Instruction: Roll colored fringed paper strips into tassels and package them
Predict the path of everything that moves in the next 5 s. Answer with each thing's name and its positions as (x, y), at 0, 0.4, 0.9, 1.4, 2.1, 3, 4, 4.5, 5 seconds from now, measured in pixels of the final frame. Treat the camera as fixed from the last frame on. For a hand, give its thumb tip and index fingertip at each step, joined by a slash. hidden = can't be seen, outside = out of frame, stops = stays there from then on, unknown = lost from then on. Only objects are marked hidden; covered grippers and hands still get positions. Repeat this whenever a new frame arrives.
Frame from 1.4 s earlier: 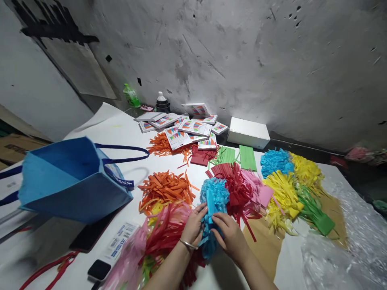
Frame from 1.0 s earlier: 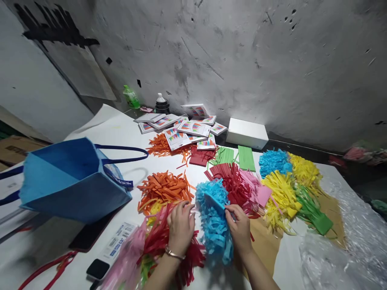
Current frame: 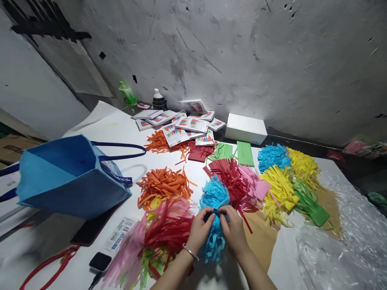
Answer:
thick stack of blue fringed paper: (214, 214) (213, 214) (214, 213) (214, 211) (214, 210) (192, 180) (211, 167) stops
blue fringed paper sheet: hidden hidden hidden hidden hidden (276, 239) outside outside outside
left hand: (215, 214)/(215, 212) (215, 214)/(215, 211) (217, 216)/(216, 213) (213, 215)/(217, 214) (213, 219)/(216, 217) (182, 160)/(177, 158) outside outside outside/(241, 283)
right hand: (222, 214)/(218, 213) (223, 215)/(218, 214) (221, 214)/(219, 217) (223, 210)/(222, 212) (223, 208)/(222, 213) (308, 258)/(306, 260) outside/(282, 282) outside/(307, 285) outside

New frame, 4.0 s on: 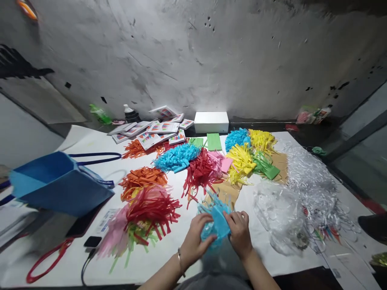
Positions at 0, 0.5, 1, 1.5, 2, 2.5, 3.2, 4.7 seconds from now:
blue fringed paper sheet: (216, 222) (235, 238) (221, 232) (219, 233) (218, 232) (221, 230) (219, 228) (221, 232)
left hand: (215, 232)/(214, 221) (238, 233)/(246, 237) (203, 236)/(203, 228) (218, 254)/(222, 249) (215, 246)/(220, 246) (216, 225)/(215, 229) (219, 233)/(221, 234) (217, 228)/(220, 227)
right hand: (231, 223)/(221, 212) (249, 221)/(240, 210) (235, 243)/(230, 243) (229, 253)/(227, 249) (226, 245)/(224, 244) (226, 226)/(226, 225) (224, 234)/(222, 230) (225, 229)/(224, 230)

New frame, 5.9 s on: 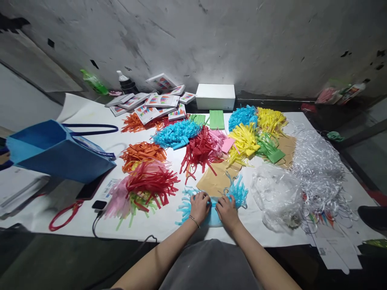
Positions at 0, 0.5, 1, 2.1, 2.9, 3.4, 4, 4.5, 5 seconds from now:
blue fringed paper sheet: (213, 208) (213, 208) (216, 209) (231, 193) (264, 193) (264, 198) (286, 208) (257, 211) (253, 214)
blue fringed paper sheet: hidden hidden hidden hidden (223, 183) (223, 184) (213, 182) (212, 190) (212, 190)
left hand: (209, 204)/(210, 203) (211, 205)/(211, 206) (211, 204)/(210, 205) (207, 210)/(214, 204) (241, 200)/(242, 191) (243, 177)/(242, 182) (216, 191)/(214, 192) (256, 217)/(258, 206) (249, 220)/(248, 217)
right hand: (218, 205)/(217, 207) (216, 206)/(215, 208) (223, 206)/(222, 209) (252, 187)/(249, 188) (285, 200)/(281, 198) (279, 210)/(277, 207) (306, 212)/(300, 211) (265, 217)/(257, 212) (259, 217)/(255, 220)

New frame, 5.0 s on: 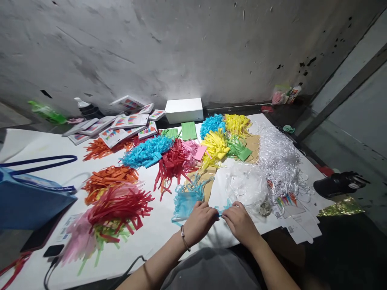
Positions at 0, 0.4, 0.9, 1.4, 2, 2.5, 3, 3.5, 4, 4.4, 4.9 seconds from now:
blue fringed paper sheet: (220, 213) (218, 215) (218, 216) (219, 220) (219, 217) (218, 219) (223, 229) (242, 225) (246, 215) (249, 217) (231, 214)
left hand: (218, 219)/(217, 217) (217, 214)/(218, 206) (216, 217)/(217, 213) (217, 220)/(217, 226) (219, 218)/(220, 224) (221, 219)/(219, 224) (226, 216)/(225, 218) (245, 212)/(243, 216) (244, 191)/(244, 193) (241, 188)/(243, 190) (222, 207)/(218, 200)
right hand: (224, 214)/(222, 218) (223, 214)/(222, 218) (225, 216)/(222, 219) (223, 220)/(221, 222) (225, 217)/(219, 218) (226, 217)/(220, 217) (228, 217)/(224, 208) (245, 215)/(241, 220) (252, 208)/(250, 215) (255, 212)/(251, 218) (227, 207)/(225, 212)

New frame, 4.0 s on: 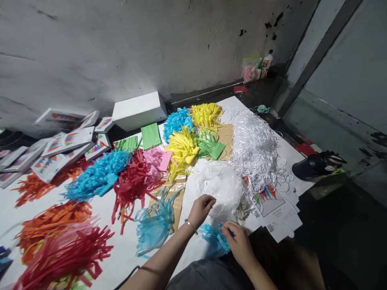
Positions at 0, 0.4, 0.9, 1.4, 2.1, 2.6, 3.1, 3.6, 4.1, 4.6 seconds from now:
blue fringed paper sheet: (216, 238) (219, 239) (193, 251) (160, 283) (157, 283) (161, 273) (162, 280) (161, 281) (156, 285) (49, 279)
blue fringed paper sheet: (154, 224) (154, 224) (154, 224) (154, 224) (154, 224) (154, 224) (154, 224) (154, 224) (154, 224) (151, 233)
left hand: (215, 203)/(216, 204) (215, 196)/(217, 198) (168, 257)/(166, 243) outside outside outside outside outside outside outside
right hand: (223, 227)/(221, 235) (226, 230)/(223, 238) (175, 255)/(172, 262) outside outside outside outside outside outside (143, 231)/(142, 222)

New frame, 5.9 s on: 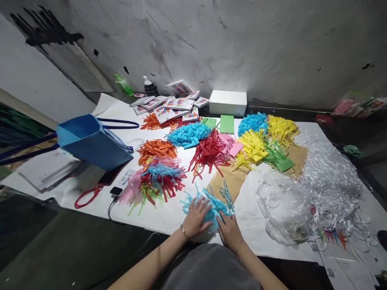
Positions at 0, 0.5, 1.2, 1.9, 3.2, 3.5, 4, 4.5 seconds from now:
left hand: (210, 219)/(211, 205) (208, 224)/(213, 219) (208, 211)/(209, 212) (212, 213)/(211, 202) (209, 213)/(211, 215) stops
right hand: (219, 226)/(215, 216) (239, 212)/(250, 200) (222, 211)/(221, 215) (219, 215)/(216, 215) (215, 214)/(213, 214) (222, 214)/(221, 215) (218, 213)/(216, 212) (217, 214)/(217, 216)

